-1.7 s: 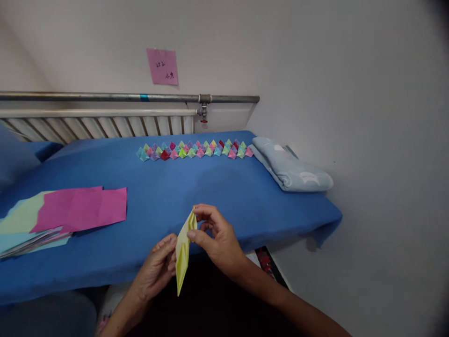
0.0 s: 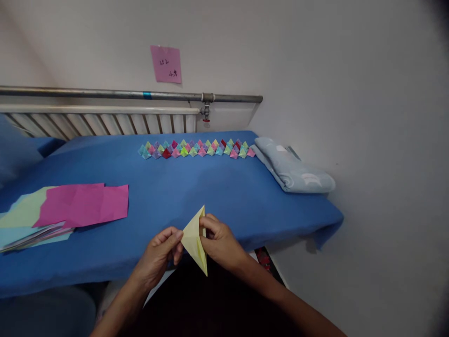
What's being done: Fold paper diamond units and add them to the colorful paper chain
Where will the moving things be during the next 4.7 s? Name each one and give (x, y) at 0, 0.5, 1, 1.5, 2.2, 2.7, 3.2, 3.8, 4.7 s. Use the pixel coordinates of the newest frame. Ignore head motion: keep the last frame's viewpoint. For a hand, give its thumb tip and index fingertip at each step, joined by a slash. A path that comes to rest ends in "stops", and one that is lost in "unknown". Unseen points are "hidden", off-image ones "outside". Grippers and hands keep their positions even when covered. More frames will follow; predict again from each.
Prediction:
yellow folded paper: (195, 238) (196, 237) (197, 238) (196, 239) (196, 237) (195, 239) (196, 233) (192, 227) (190, 234)
left hand: (184, 230)/(178, 245) (188, 228)/(184, 236) (187, 228)/(187, 233) (192, 226)/(194, 234) (190, 232)/(189, 232) (190, 234)/(189, 233) (190, 234)/(186, 238) (187, 228)/(185, 234) (184, 235)/(181, 239)
right hand: (189, 236)/(189, 237) (191, 236)/(186, 241) (187, 239)/(185, 245) (195, 241)/(185, 242) (200, 229)/(192, 228) (196, 234)/(197, 214) (197, 231)/(195, 225) (194, 239)/(194, 232) (198, 231)/(196, 220)

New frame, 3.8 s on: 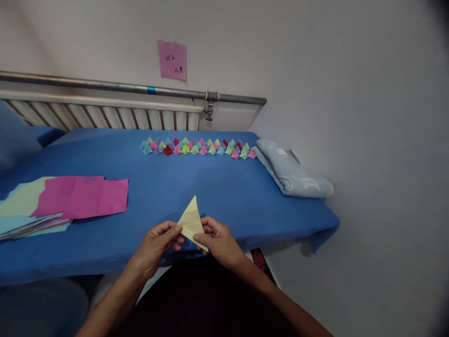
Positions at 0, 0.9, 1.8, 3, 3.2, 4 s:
yellow folded paper: (192, 225) (189, 231) (188, 237) (197, 227) (197, 224) (194, 217)
left hand: (187, 225)/(184, 231) (183, 231)/(180, 235) (184, 234)/(183, 235) (190, 225)/(189, 222) (192, 219)/(187, 214) (191, 222)/(191, 221)
right hand: (193, 236)/(193, 229) (198, 228)/(196, 217) (195, 231)/(195, 214) (199, 227)/(195, 236) (197, 224)/(194, 231) (196, 223)/(187, 224)

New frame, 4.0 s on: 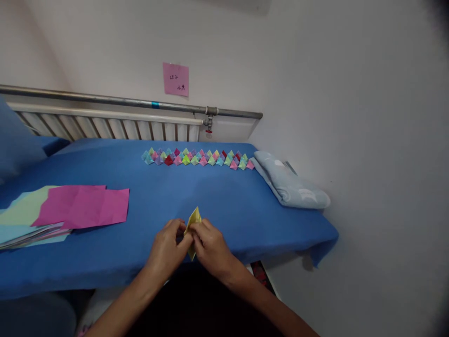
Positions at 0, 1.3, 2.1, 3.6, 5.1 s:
yellow folded paper: (193, 227) (195, 226) (195, 229) (188, 246) (195, 228)
left hand: (190, 233)/(190, 231) (187, 226)/(186, 232) (186, 224)/(191, 221) (189, 226)/(187, 235) (187, 225)/(185, 235)
right hand: (195, 234)/(187, 235) (200, 222)/(192, 212) (202, 224)/(193, 219) (192, 235)/(197, 242) (191, 243)/(189, 228)

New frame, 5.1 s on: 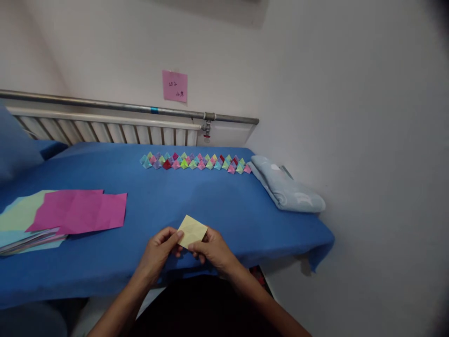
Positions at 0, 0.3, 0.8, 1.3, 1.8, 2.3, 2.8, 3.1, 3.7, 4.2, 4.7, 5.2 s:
yellow folded paper: (192, 232) (187, 238) (194, 227) (196, 193) (193, 188) (192, 185) (191, 189) stops
left hand: (185, 230)/(182, 240) (187, 222)/(183, 232) (194, 211)/(190, 219) (197, 184)/(191, 192) (192, 179)/(190, 186) (187, 178)/(185, 183) (186, 186)/(191, 185) (188, 189)/(193, 188) (186, 194)/(190, 187) (185, 192)/(188, 186) (186, 191)/(189, 187) (187, 187)/(187, 191)
right hand: (188, 248)/(186, 233) (188, 252)/(183, 237) (195, 232)/(193, 228) (200, 190)/(199, 186) (198, 185)/(197, 184) (199, 181)/(197, 183) (196, 186)/(192, 188) (192, 188)/(189, 184) (201, 181)/(197, 180) (197, 191)/(194, 188) (201, 189)/(198, 191) (200, 189)/(199, 189)

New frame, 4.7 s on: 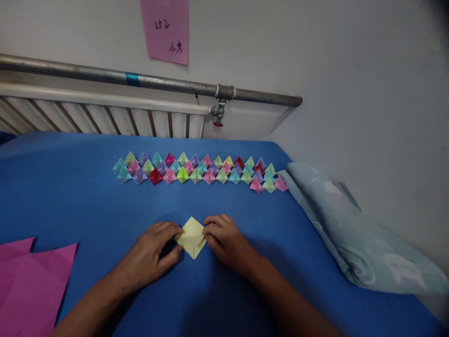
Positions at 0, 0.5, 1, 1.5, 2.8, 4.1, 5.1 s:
left hand: (181, 245)/(186, 234) (182, 233)/(183, 237) (182, 231)/(179, 239) (179, 234)/(197, 228) (176, 242)/(186, 236) (184, 229)/(183, 229) (179, 230)/(186, 223)
right hand: (207, 233)/(201, 236) (205, 232)/(204, 234) (205, 229)/(209, 233) (211, 229)/(210, 230) (194, 240)/(189, 239) (192, 238)/(187, 230) (200, 233)/(199, 220)

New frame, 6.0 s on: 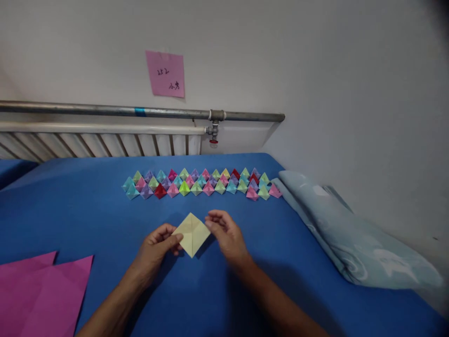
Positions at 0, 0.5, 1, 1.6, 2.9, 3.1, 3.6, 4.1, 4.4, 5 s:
yellow folded paper: (192, 234) (199, 235) (193, 248) (195, 244) (194, 247) stops
left hand: (185, 233)/(180, 239) (195, 241)/(190, 246) (188, 237)/(180, 251) (181, 243)/(187, 242) (186, 248)/(185, 254) (187, 248)/(183, 253) (187, 246)/(181, 253) (187, 246)/(195, 246) (187, 246)/(196, 246) (186, 247)/(196, 240)
right hand: (206, 224)/(205, 218) (195, 233)/(191, 231) (190, 246)/(186, 246) (198, 240)/(192, 240) (205, 249)/(207, 254) (205, 248)/(208, 254) (205, 246)/(209, 253) (204, 247)/(209, 252) (194, 250)/(204, 247) (195, 245)/(206, 239)

